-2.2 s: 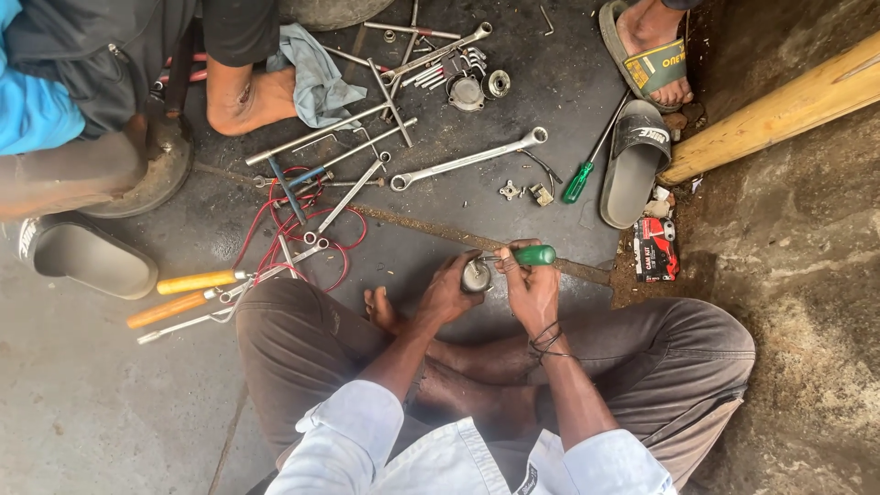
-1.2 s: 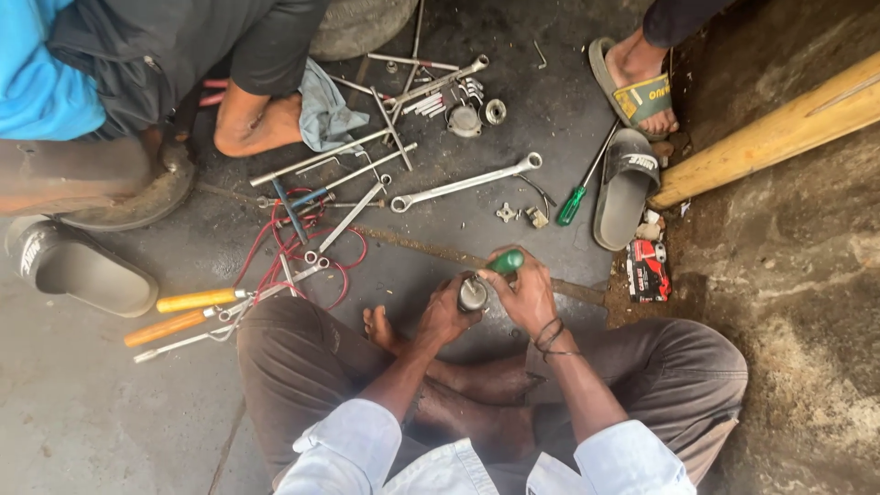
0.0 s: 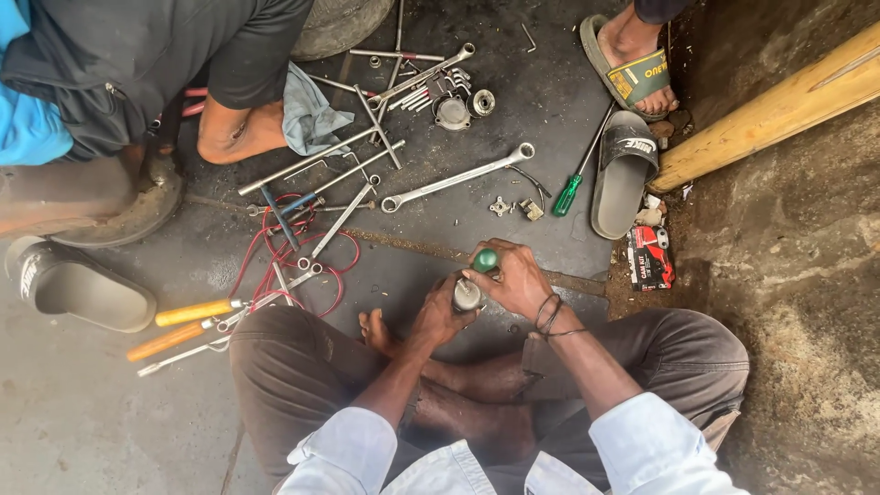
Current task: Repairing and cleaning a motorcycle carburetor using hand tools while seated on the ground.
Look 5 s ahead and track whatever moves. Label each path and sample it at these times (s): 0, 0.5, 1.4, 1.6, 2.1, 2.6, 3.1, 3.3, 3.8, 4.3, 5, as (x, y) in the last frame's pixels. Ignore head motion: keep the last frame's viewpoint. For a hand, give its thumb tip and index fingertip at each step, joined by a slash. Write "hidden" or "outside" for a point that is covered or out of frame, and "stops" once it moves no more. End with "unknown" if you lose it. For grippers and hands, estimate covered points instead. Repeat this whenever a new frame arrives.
left hand: (477, 315)/(463, 270) (478, 314)/(460, 271) (476, 307)/(464, 275) (480, 306)/(466, 278) (480, 318)/(464, 272) (478, 318)/(465, 272) (478, 321)/(464, 275) (475, 321)/(460, 277) (473, 319)/(458, 279) (473, 320)/(457, 278) (470, 281)/(470, 271)
right hand: (466, 271)/(478, 263) (459, 273)/(467, 259) (465, 254)/(467, 252) (470, 241)/(472, 252) (476, 238)/(477, 250) (465, 242)/(468, 250) (457, 251)/(472, 253) (463, 269)/(473, 254) (469, 273)/(481, 255) (470, 279)/(470, 256) (479, 276)/(471, 253)

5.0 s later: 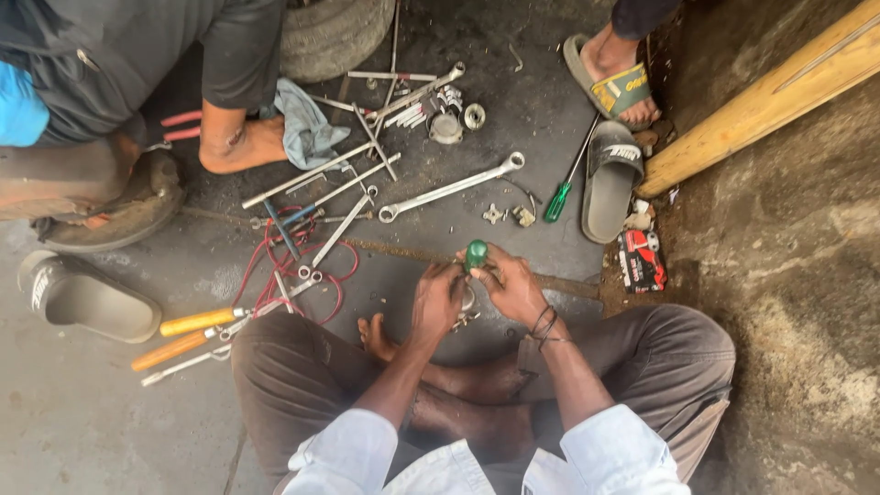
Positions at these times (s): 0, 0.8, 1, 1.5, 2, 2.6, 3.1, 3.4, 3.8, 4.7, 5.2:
green-handled screwdriver: (474, 257) (477, 264) (480, 264) (485, 267) (486, 271) (488, 267) (488, 262) (478, 269) stops
left hand: (466, 280)/(465, 270) (464, 280)/(457, 266) (481, 305)/(449, 271) (483, 317)/(467, 283) (483, 317)/(467, 285) (486, 311)/(466, 277) (464, 292)/(460, 268) (468, 286)/(471, 277) stops
right hand: (474, 273)/(466, 252) (467, 274)/(475, 256) (467, 274)/(479, 260) (470, 276)/(489, 268) (476, 279)/(485, 267) (474, 281)/(485, 266) (484, 276)/(489, 258) (477, 283)/(479, 260) stops

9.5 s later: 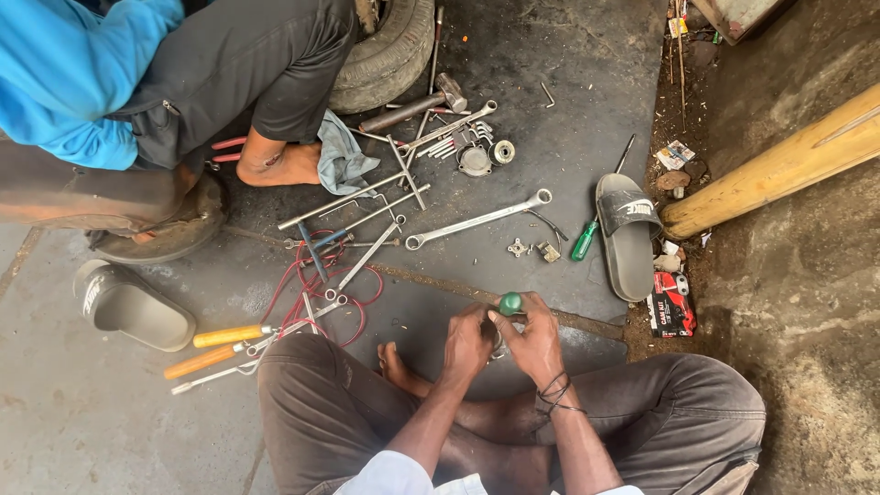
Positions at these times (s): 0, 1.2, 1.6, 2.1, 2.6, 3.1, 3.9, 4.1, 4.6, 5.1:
right hand: (492, 315)/(499, 300) (497, 312)/(501, 297) (497, 314)/(502, 299) (499, 312)/(504, 295) (496, 309)/(509, 280) (498, 309)/(508, 295) (503, 306)/(510, 295) (503, 306)/(509, 294) (498, 311)/(517, 302) (497, 318)/(505, 295)

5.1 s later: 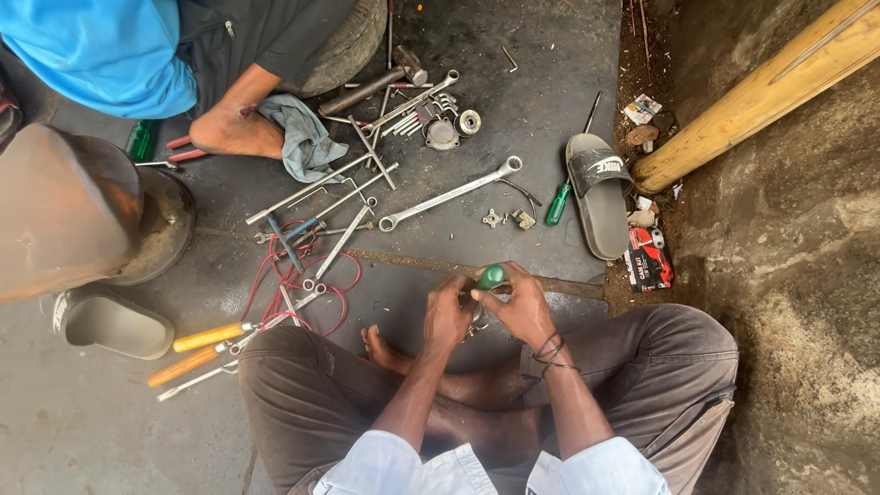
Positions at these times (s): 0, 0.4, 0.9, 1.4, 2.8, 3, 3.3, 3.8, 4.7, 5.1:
green-handled screwdriver: (488, 281) (488, 274) (492, 270) (498, 267) (517, 264) (494, 282) (494, 294) (475, 285) stops
right hand: (474, 295)/(480, 272) (479, 290)/(479, 267) (486, 288)/(486, 263) (486, 282)/(488, 258) (504, 275)/(515, 241) (498, 291)/(499, 272) (501, 289)/(504, 276) (472, 289)/(480, 294) stops

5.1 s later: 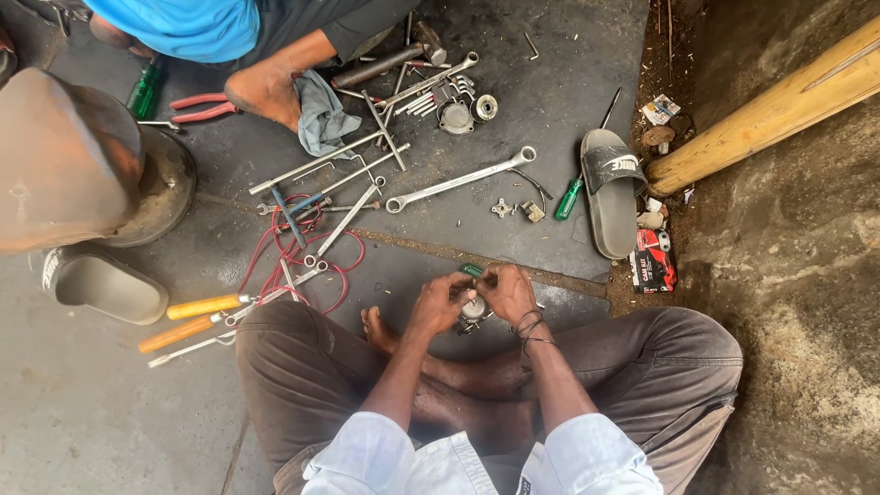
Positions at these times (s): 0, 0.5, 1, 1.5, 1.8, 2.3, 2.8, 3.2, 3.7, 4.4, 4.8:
green-handled screwdriver: (478, 274) (498, 282) (516, 242) (504, 260) (502, 259) (491, 263) (484, 273) (487, 271) (493, 263) (490, 261) (498, 263)
metal carburetor: (473, 311) (473, 305) (472, 308) (474, 304) (474, 303) (477, 300) (476, 303) (475, 305) (460, 321) (456, 297) (459, 298)
left hand: (475, 293)/(470, 280) (474, 292)/(473, 280) (473, 291)/(471, 276) (473, 290)/(474, 276) (474, 290)/(474, 276) (467, 280)/(474, 266) (468, 284)/(472, 268) (471, 280)/(473, 263) (472, 297)/(463, 285) (463, 309)/(438, 274) (464, 310)/(444, 271)
right hand: (480, 283)/(483, 280) (502, 289)/(504, 276) (500, 258)/(507, 247) (495, 272)/(501, 258) (493, 270)/(499, 257) (482, 275)/(485, 262) (484, 281)/(471, 263) (487, 282)/(475, 263) (488, 276)/(486, 260) (486, 277)/(486, 265) (489, 276)/(488, 269)

